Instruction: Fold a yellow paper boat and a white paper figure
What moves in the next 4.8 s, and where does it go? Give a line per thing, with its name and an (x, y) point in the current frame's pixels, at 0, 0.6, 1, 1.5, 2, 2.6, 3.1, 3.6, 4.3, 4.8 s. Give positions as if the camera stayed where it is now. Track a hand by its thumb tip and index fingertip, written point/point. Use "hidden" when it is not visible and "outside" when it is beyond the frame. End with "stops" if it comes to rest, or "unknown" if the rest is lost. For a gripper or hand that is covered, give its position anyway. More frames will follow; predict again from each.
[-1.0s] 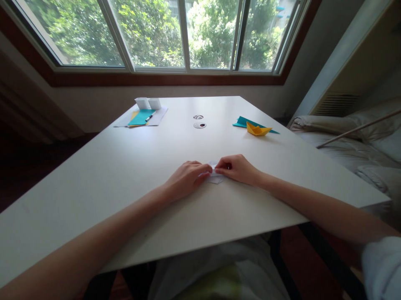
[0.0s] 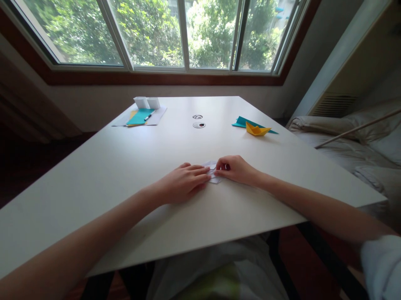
left hand: (204, 185)/(213, 180) (198, 184)/(211, 180) (196, 184)/(207, 183) (200, 188)/(206, 178) (198, 175)/(203, 175) (203, 166)/(201, 170) (200, 172)/(208, 173) (201, 182)/(211, 176) (203, 186)/(200, 182) (202, 174)/(201, 180)
right hand: (215, 174)/(218, 173) (221, 176)/(224, 170) (225, 175)/(220, 167) (222, 181)/(215, 177) (218, 171)/(217, 170) (216, 165)/(216, 167) (216, 169)/(210, 165) (222, 178)/(216, 178) (221, 176)/(217, 176) (218, 173)/(216, 174)

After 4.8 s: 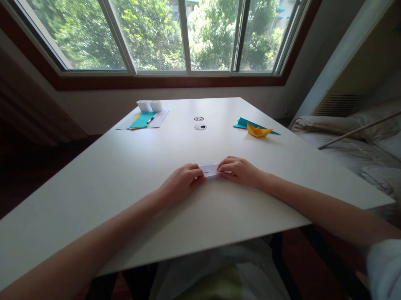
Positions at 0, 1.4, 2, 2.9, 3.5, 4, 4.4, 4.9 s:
left hand: (204, 177)/(203, 183) (202, 183)/(204, 185) (202, 187)/(208, 183) (197, 190)/(201, 191) (201, 168)/(204, 168) (204, 169)/(206, 167) stops
right hand: (219, 176)/(217, 177) (221, 178)/(213, 179) (223, 179)/(212, 178) (229, 179)/(215, 181) (222, 179)/(218, 180) (217, 167)/(213, 162) stops

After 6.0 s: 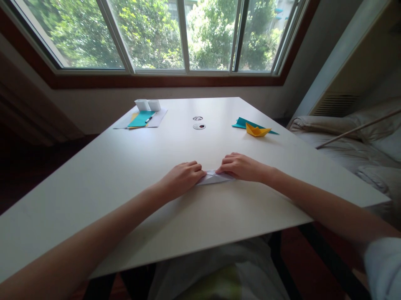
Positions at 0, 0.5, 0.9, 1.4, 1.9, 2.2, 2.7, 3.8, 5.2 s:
left hand: (203, 177)/(204, 179) (200, 179)/(209, 173) (196, 177)/(208, 176) (197, 180)/(208, 176) (203, 184)/(211, 177) (202, 180)/(207, 181) (201, 170)/(208, 171) (200, 173)/(200, 174) (200, 176)/(205, 174)
right hand: (223, 172)/(217, 175) (224, 173)/(216, 175) (228, 170)/(218, 173) (223, 185)/(216, 183) (219, 183)/(215, 182) (218, 176)/(216, 177) (214, 169)/(212, 171) (218, 166)/(219, 168) (222, 175)/(213, 174)

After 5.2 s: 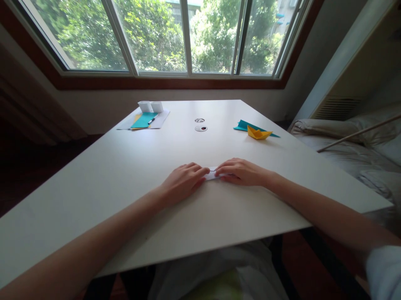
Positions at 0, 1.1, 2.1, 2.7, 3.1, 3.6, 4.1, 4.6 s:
left hand: (203, 178)/(208, 177) (207, 174)/(203, 178) (206, 177)/(211, 173) (209, 183)/(219, 177) (202, 177)/(210, 174) (210, 178)/(210, 174) (208, 172)/(210, 170) (212, 188)/(211, 168)
right hand: (224, 178)/(216, 177) (217, 171)/(217, 173) (217, 166)/(215, 169) (219, 174)/(214, 172) (222, 177)/(216, 178) (215, 173)/(213, 174) (214, 173)/(214, 174) (217, 187)/(213, 176)

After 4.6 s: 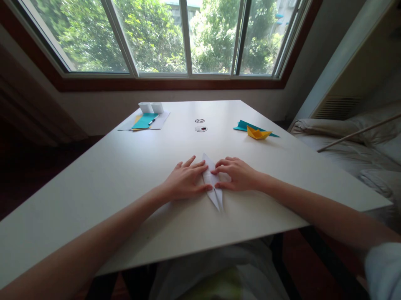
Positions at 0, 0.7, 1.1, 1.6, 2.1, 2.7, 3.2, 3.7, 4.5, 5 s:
left hand: (211, 187)/(210, 168) (218, 204)/(212, 174) (214, 207)/(216, 175) (216, 214)/(223, 182) (215, 209)/(222, 182) (206, 173)/(202, 164) (206, 174)/(203, 163) (206, 174)/(204, 171) (205, 173)/(207, 173) (204, 178)/(210, 179)
right hand: (216, 186)/(213, 175) (221, 204)/(211, 174) (223, 195)/(214, 178) (220, 180)/(209, 167) (219, 172)/(209, 162) (216, 173)/(215, 161) (216, 174)/(215, 160) (217, 174)/(215, 163) (218, 174)/(216, 174) (221, 175)/(216, 178)

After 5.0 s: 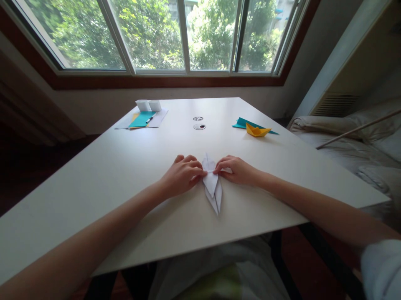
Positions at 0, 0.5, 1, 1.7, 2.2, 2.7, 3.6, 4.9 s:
white folded paper figure: (212, 182) (212, 181) (211, 182) (212, 181) (212, 182) (212, 181) (208, 180) (209, 170)
left hand: (202, 176)/(208, 177) (211, 188)/(209, 174) (214, 201)/(208, 174) (214, 201)/(208, 177) (214, 201)/(211, 179) (211, 200)/(210, 180) (206, 174)/(201, 164) (208, 164)/(204, 151)
right hand: (220, 173)/(214, 176) (219, 176)/(214, 173) (220, 177)/(216, 181) (222, 176)/(216, 179) (221, 179)/(216, 181) (218, 173)/(214, 169) (214, 171)/(211, 166) (216, 163)/(212, 161)

